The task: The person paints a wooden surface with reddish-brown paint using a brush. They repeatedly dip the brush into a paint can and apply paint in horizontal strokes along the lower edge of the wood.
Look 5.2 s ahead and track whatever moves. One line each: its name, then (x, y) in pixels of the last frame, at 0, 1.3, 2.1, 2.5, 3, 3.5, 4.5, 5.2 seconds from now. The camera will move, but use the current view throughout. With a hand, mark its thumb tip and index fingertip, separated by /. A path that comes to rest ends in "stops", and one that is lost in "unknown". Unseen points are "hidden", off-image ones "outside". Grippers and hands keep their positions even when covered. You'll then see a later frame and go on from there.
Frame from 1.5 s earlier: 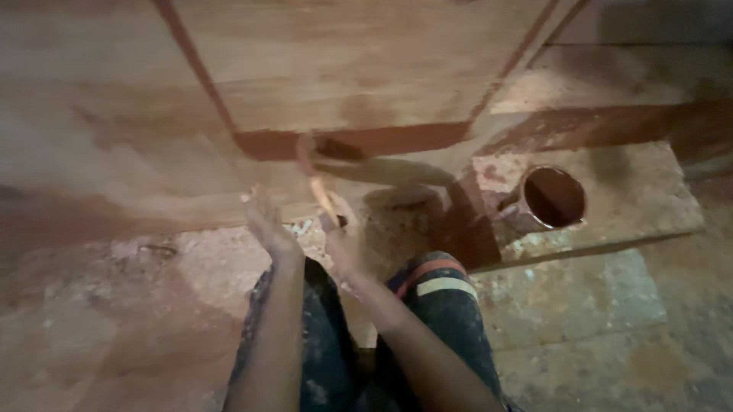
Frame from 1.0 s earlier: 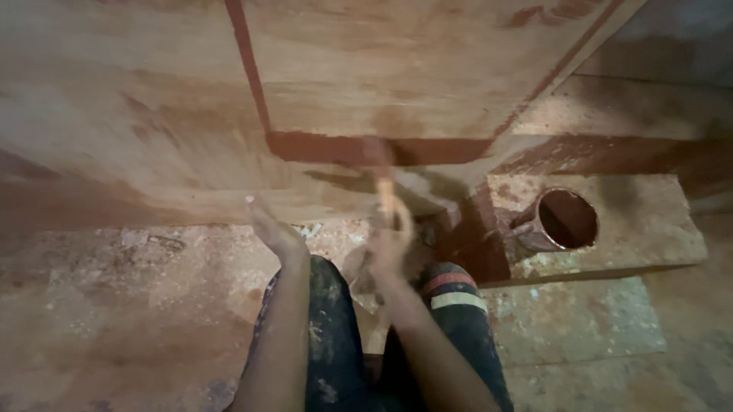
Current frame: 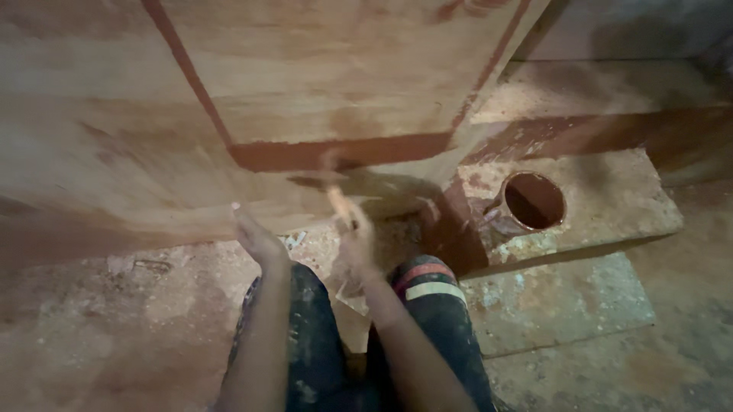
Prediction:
wooden-handled paintbrush: (336, 195) (391, 191) (469, 204) (414, 195) (351, 213) (333, 198) (305, 201) (287, 204)
left hand: (239, 212)/(241, 198) (238, 219)/(237, 209) (246, 220)/(246, 210) (247, 217)/(247, 206) (254, 214)/(260, 205) (254, 214)/(268, 209) (238, 219)/(256, 216) (234, 220)/(239, 218)
right hand: (340, 215)/(345, 202) (384, 215)/(393, 200) (450, 218)/(462, 207) (408, 228)/(418, 208) (363, 236)/(362, 220) (334, 226)/(339, 210) (318, 224)/(320, 213) (304, 230)/(306, 217)

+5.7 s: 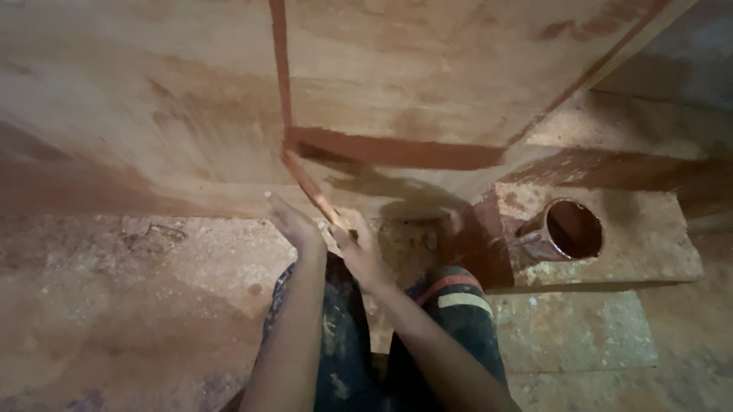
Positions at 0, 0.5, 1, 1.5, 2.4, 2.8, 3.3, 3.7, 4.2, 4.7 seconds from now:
wooden-handled paintbrush: (317, 196) (381, 212) (398, 193) (569, 221) (602, 272) (595, 250) (660, 277) (685, 301) (679, 287) (722, 294)
left hand: (272, 197)/(279, 200) (279, 198)/(283, 199) (274, 197)/(268, 190) (335, 213)/(334, 218) (577, 305)/(569, 256) (580, 308)/(573, 259) (575, 303)/(571, 259) (566, 306)/(568, 263) (574, 304)/(573, 262) (576, 303)/(571, 262)
right hand: (335, 224)/(337, 213) (387, 238)/(390, 229) (403, 219)/(406, 210) (589, 248)/(588, 229) (592, 277)/(613, 284) (599, 249)/(609, 257) (690, 304)/(675, 288) (726, 336)/(718, 312) (717, 311)/(700, 294) outside

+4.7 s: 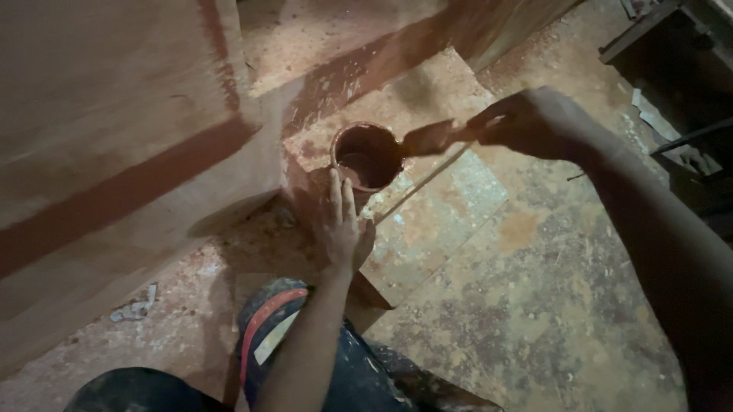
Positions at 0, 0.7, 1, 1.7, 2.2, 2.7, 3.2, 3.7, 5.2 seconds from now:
wooden-handled paintbrush: (451, 135) (420, 124) (430, 118) (449, 127) (301, 162) (74, 254) (13, 270) (21, 261) (49, 250)
left hand: (372, 210)/(345, 177) (367, 214)/(343, 177) (366, 217)/(345, 178) (365, 220)/(330, 188) (209, 235)/(154, 226) (62, 266)/(57, 266) (17, 289)/(37, 280) (16, 290)/(34, 285) (17, 291)/(39, 286)
right hand: (476, 139)/(474, 131) (443, 106)/(452, 115) (456, 94)/(477, 104) (497, 152)/(490, 178) (327, 207)/(316, 190) (91, 288)/(88, 254) (36, 299)/(42, 262) (39, 290)/(40, 255) (61, 283)/(69, 248)

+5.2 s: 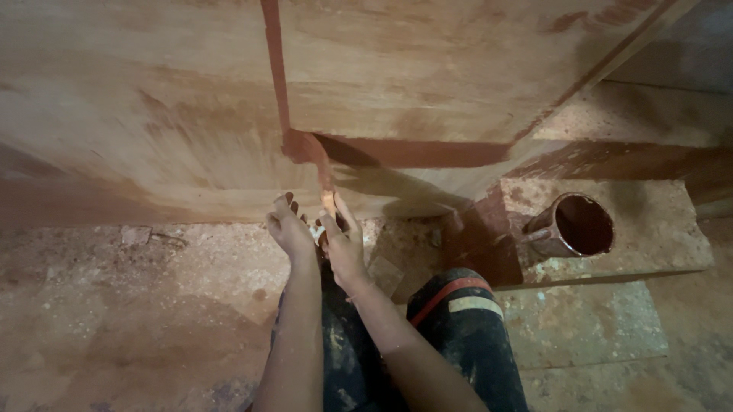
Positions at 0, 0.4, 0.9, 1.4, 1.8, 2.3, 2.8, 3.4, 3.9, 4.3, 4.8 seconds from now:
wooden-handled paintbrush: (326, 189) (332, 188) (333, 188) (338, 191) (340, 192) (342, 192) (348, 192) (358, 194) (362, 194) (359, 194) (354, 193)
left hand: (279, 199)/(283, 201) (282, 197)/(285, 197) (284, 193)/(285, 193) (286, 193)/(285, 191) (287, 190)/(286, 191) (290, 188)/(289, 190) (295, 189)/(292, 189) (291, 187)/(296, 187) (290, 187)/(297, 187) (291, 188)/(301, 187) (293, 188)/(306, 188)
right hand: (322, 215)/(331, 193) (325, 215)/(335, 193) (326, 216)/(338, 195) (329, 214)/(340, 193) (331, 215)/(342, 196) (333, 217)/(348, 196) (336, 216)/(351, 197) (342, 217)/(363, 197) (344, 216)/(364, 195) (342, 216)/(362, 195) (339, 215)/(357, 194)

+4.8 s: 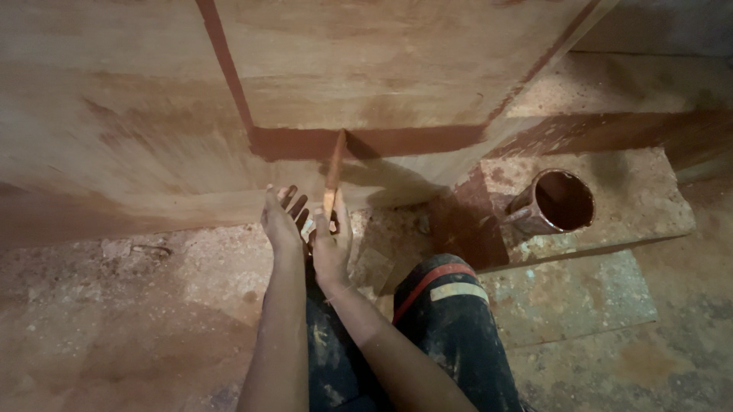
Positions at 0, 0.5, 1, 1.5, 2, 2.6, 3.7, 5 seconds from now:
wooden-handled paintbrush: (331, 188) (324, 188) (316, 188) (309, 189) (291, 191) (317, 197) (351, 188) (365, 187)
left hand: (269, 189)/(283, 188) (268, 190)/(283, 190) (265, 190)/(282, 189) (266, 191)/(282, 190) (260, 197)/(278, 194) (285, 197)/(302, 200) (308, 196)/(319, 199) (340, 202)/(335, 209)
right hand: (317, 212)/(335, 189) (311, 214)/(329, 191) (306, 212)/(318, 189) (302, 213)/(313, 188) (289, 218)/(296, 194) (328, 225)/(328, 206) (357, 212)/(357, 190) (362, 210)/(368, 187)

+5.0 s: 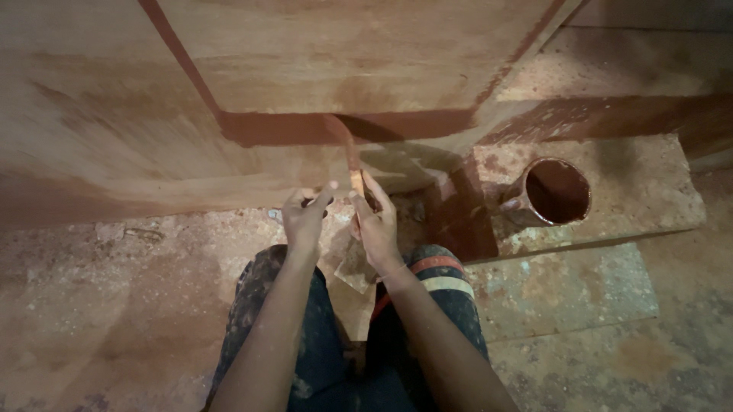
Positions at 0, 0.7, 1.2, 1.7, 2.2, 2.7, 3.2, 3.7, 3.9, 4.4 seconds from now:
wooden-handled paintbrush: (355, 172) (358, 171) (364, 173) (354, 172) (344, 172) (324, 177) (337, 175) (356, 172) (362, 172) (377, 178)
left hand: (331, 187)/(326, 194) (316, 190)/(313, 191) (310, 188)/(307, 189) (314, 187)/(315, 188) (297, 183)/(315, 193) (294, 185)/(307, 189) (296, 186)/(302, 189) (313, 187)/(301, 188) (322, 188)/(319, 190) (328, 192)/(324, 194)
right hand: (352, 196)/(359, 171) (356, 198)/(363, 173) (355, 201)/(367, 178) (348, 196)/(358, 173) (339, 198)/(347, 174) (324, 204)/(330, 181) (336, 201)/(344, 177) (354, 198)/(362, 177) (360, 193)/(366, 173) (370, 200)/(378, 179)

